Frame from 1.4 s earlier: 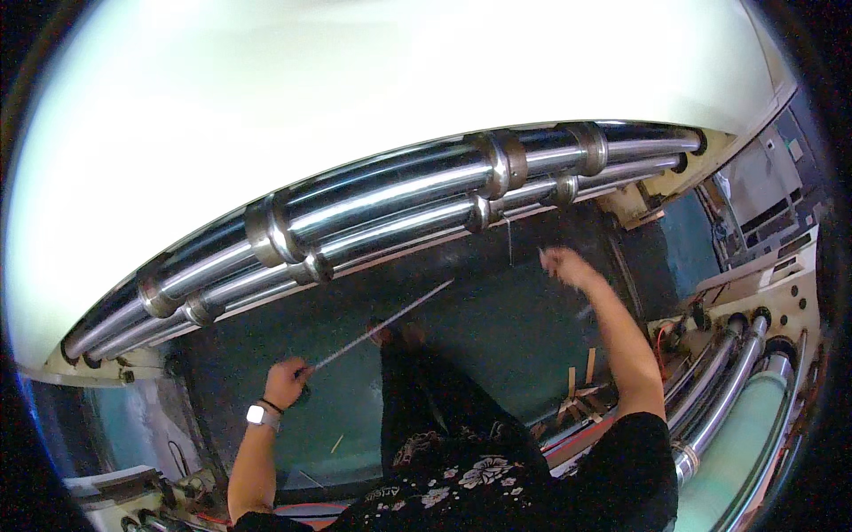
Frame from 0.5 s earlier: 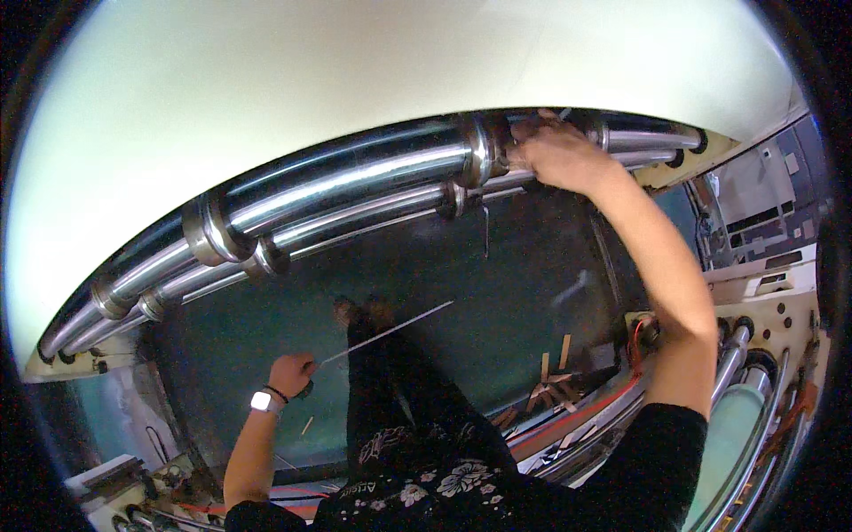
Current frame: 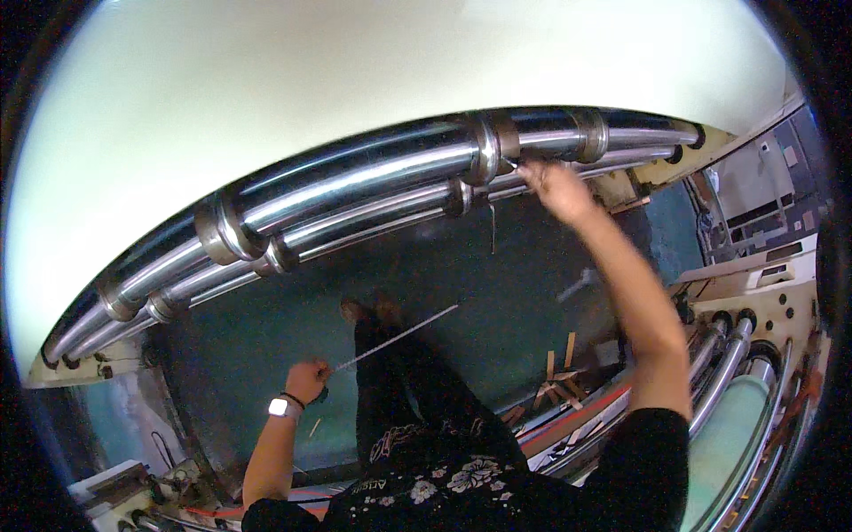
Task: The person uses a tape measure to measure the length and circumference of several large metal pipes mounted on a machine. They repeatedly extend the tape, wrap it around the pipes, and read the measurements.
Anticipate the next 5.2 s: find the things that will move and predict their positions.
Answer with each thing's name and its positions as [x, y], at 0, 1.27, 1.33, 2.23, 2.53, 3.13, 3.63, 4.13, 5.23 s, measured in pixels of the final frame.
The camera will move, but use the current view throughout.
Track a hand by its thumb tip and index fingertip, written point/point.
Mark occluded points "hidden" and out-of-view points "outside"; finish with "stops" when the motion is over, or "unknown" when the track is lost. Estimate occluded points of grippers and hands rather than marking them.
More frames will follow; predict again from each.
green tape measure: [324, 383] [279, 369] [278, 367] [227, 296] [222, 295] [222, 301] [218, 302] [223, 296] [230, 294]
silver hex key: [518, 168] [469, 188] [470, 191] [530, 174] [530, 170] [540, 167] [537, 161] [541, 160] [547, 156]
left hand: [329, 373]/[324, 372] [283, 356]/[280, 357] [280, 353]/[276, 354] [233, 277]/[227, 277] [232, 271]/[226, 272] [235, 259]/[230, 258] [230, 257]/[224, 260] [234, 247]/[226, 251] [231, 242]/[228, 240]
right hand: [522, 169]/[528, 175] [478, 172]/[456, 180] [478, 178]/[455, 184] [508, 166]/[508, 168] [507, 161]/[507, 166] [516, 158]/[517, 161] [516, 156]/[513, 160] [524, 151]/[523, 148] [526, 149]/[524, 147]

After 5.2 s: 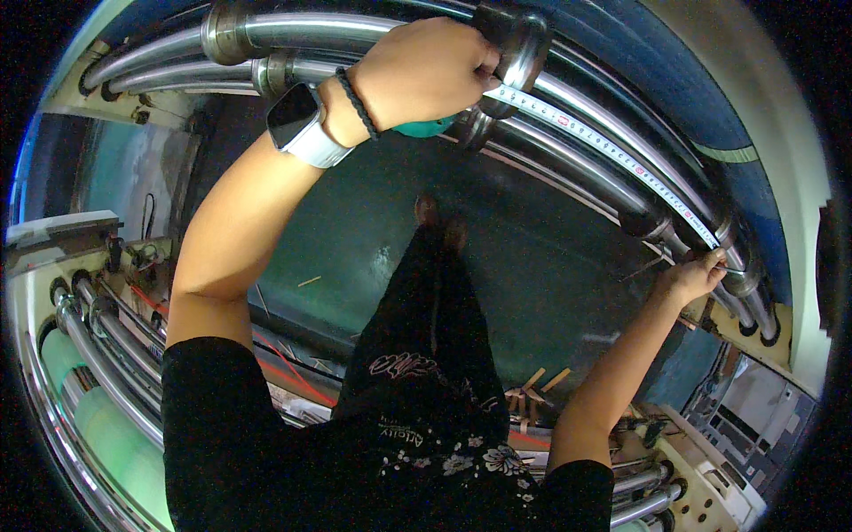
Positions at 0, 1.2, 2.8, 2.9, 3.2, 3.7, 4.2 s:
green tape measure: [429, 125] [439, 120] [421, 113] [422, 113] [421, 110] [413, 106] [413, 107]
silver hex key: [726, 270] hidden [723, 252] [723, 253] [726, 252] [724, 256] [726, 261]

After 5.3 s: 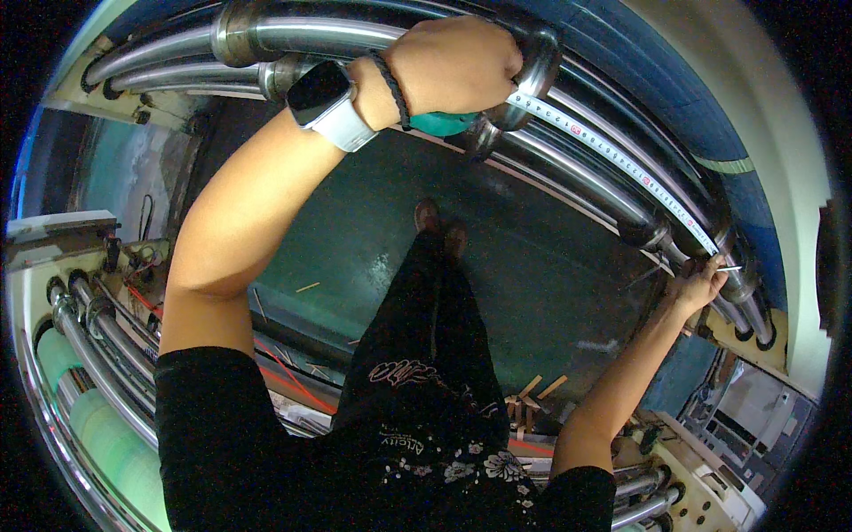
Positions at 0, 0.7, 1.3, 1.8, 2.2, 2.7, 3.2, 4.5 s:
green tape measure: [445, 122] [351, 254] [362, 279] [356, 287] [370, 285] [352, 301] [347, 308] [395, 329]
silver hex key: [722, 269] [694, 270] [712, 251] [712, 250] [716, 259] [685, 279] [617, 262] hidden
thin dark hex key: [643, 278] [643, 278] [643, 278] [643, 278] [643, 278] [643, 278] [636, 255] hidden
left hand: [512, 81]/[490, 73] [369, 241]/[367, 237] [376, 273]/[373, 268] [374, 280]/[368, 276] [386, 278]/[381, 275] [371, 293]/[365, 288] [368, 299]/[360, 293] [394, 325]/[390, 320]
right hand: [721, 255]/[715, 254] [696, 277]/[683, 283] [715, 263]/[715, 254] [717, 259]/[718, 252] [704, 260]/[712, 263] [687, 277]/[678, 277] [624, 256]/[616, 253] [593, 230]/[592, 228]

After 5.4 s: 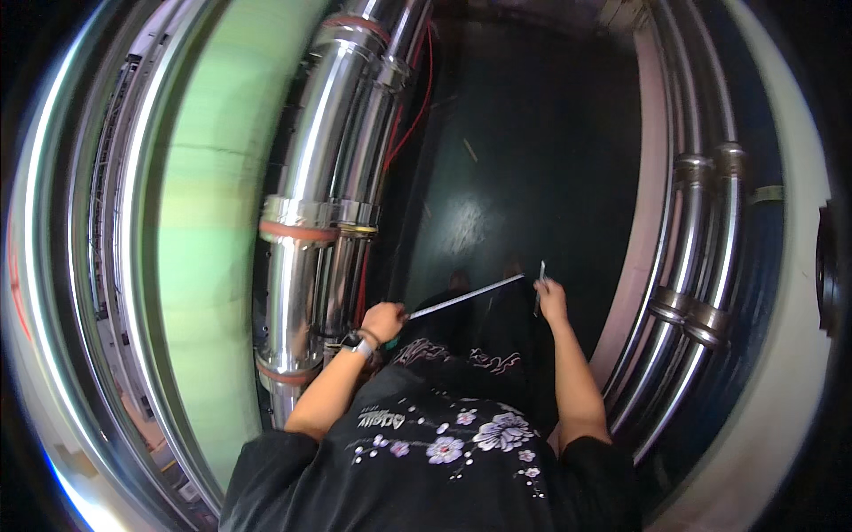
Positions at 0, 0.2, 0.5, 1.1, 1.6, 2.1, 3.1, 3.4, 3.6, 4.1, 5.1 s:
green tape measure: [393, 335] [393, 376] [413, 391] [438, 375] [438, 367] [424, 374] [399, 362] [394, 368] [415, 371] [417, 366] [438, 361]
silver hex key: [542, 275] [468, 233] [409, 225] [440, 133] [424, 101] [421, 101] [425, 103] [424, 105] [423, 105] [434, 76] [417, 96]
thin dark hex key: [538, 303] [475, 254] [411, 207] hidden hidden hidden hidden [436, 74] [442, 73] [470, 119] hidden
left hand: [408, 317]/[402, 315] [401, 357]/[396, 355] [411, 368]/[408, 371] [437, 353]/[433, 361] [437, 342]/[435, 349] [424, 347]/[420, 354] [399, 334]/[397, 341] [390, 339]/[388, 345] [405, 343]/[404, 350] [410, 339]/[411, 351] [418, 334]/[423, 341]
right hand: [537, 282]/[538, 284] [465, 235]/[467, 234] [403, 218]/[407, 222] [436, 132]/[432, 136] [434, 79]/[429, 89] [436, 77]/[432, 86] [426, 75]/[426, 91] [423, 76]/[425, 89] [421, 87]/[429, 95] [430, 83]/[437, 91] [418, 86]/[415, 102]

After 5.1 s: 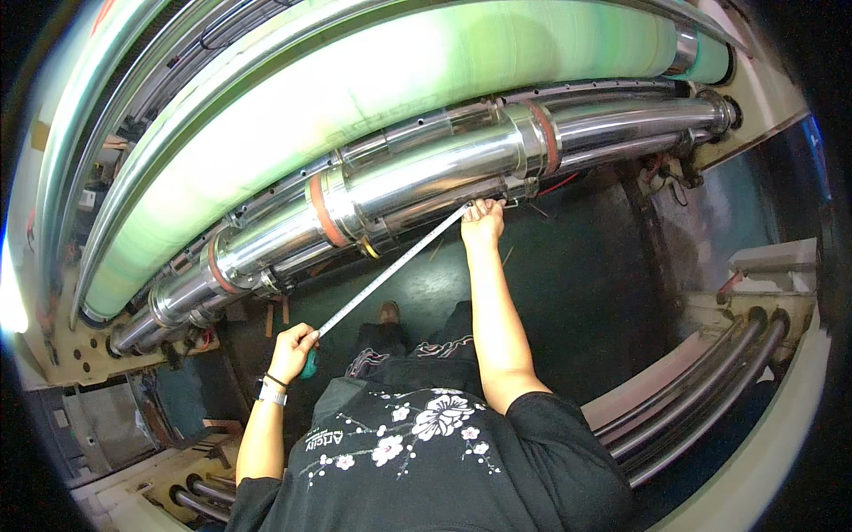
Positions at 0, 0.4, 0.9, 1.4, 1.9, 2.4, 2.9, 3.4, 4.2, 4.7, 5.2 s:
green tape measure: [310, 360] [307, 356] [322, 339] [365, 292] [362, 272] [361, 279] [358, 270] [361, 273] [365, 269] [369, 266] [369, 263]
silver hex key: [495, 203] [494, 201] [523, 208] [537, 212] [547, 214] [546, 208] [552, 201] [559, 200] stops
left hand: [317, 335]/[316, 341] [313, 329]/[311, 336] [329, 333]/[325, 338] [375, 275]/[368, 276] [369, 255]/[367, 255] [369, 252]/[366, 251] [362, 247]/[359, 243] [364, 245]/[360, 242] [370, 239]/[362, 240] [374, 235]/[365, 235] [374, 234]/[366, 231]
right hand: [505, 198]/[489, 206] [493, 191]/[490, 200] [502, 224]/[498, 226] [532, 211]/[535, 210] [541, 202]/[522, 204] [543, 190]/[527, 202] [548, 181]/[532, 186] [551, 178]/[535, 186] [554, 174]/[538, 181] stops

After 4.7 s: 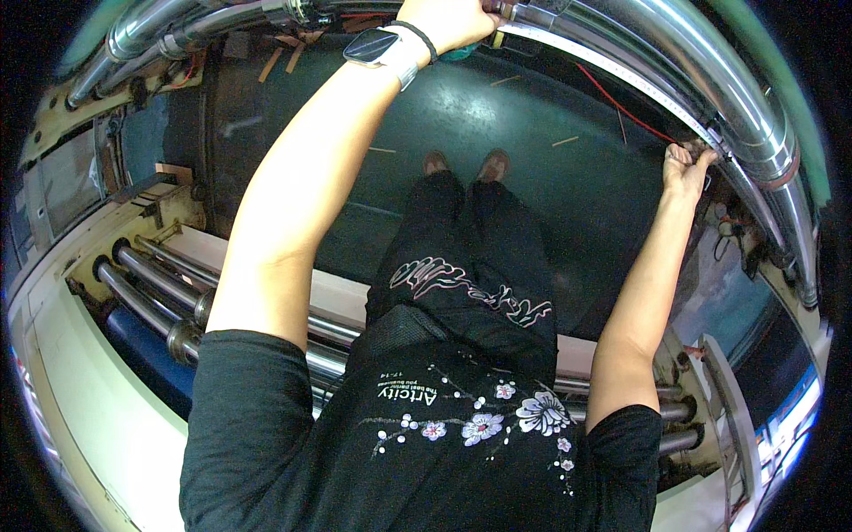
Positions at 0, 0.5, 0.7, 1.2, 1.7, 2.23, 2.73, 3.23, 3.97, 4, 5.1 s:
green tape measure: [461, 52] [462, 48] [460, 47] [454, 48] [434, 50] [425, 63] [437, 67] [442, 64] [446, 62] [446, 62] [432, 71]
silver hex key: [703, 177] [702, 175] [703, 175] [704, 172] [713, 187] [719, 176] [722, 181] [723, 182] [693, 181] [692, 180] [697, 185]
left hand: [502, 19]/[483, 10] [504, 17]/[488, 6] [501, 15]/[486, 2] [499, 14]/[481, 2] [476, 30]/[460, 22] [463, 38]/[448, 33] [484, 37]/[465, 31] [487, 25]/[465, 31] [483, 22]/[463, 30] [483, 23]/[463, 30] [482, 49]/[459, 43]
right hand: [716, 154]/[701, 142] [716, 153]/[697, 141] [715, 152]/[696, 140] [714, 161]/[689, 147] [715, 181]/[705, 171] [721, 168]/[714, 160] [724, 170]/[724, 169] [724, 170]/[724, 171] [710, 173]/[693, 164] [710, 171]/[690, 159] [713, 190]/[694, 175]

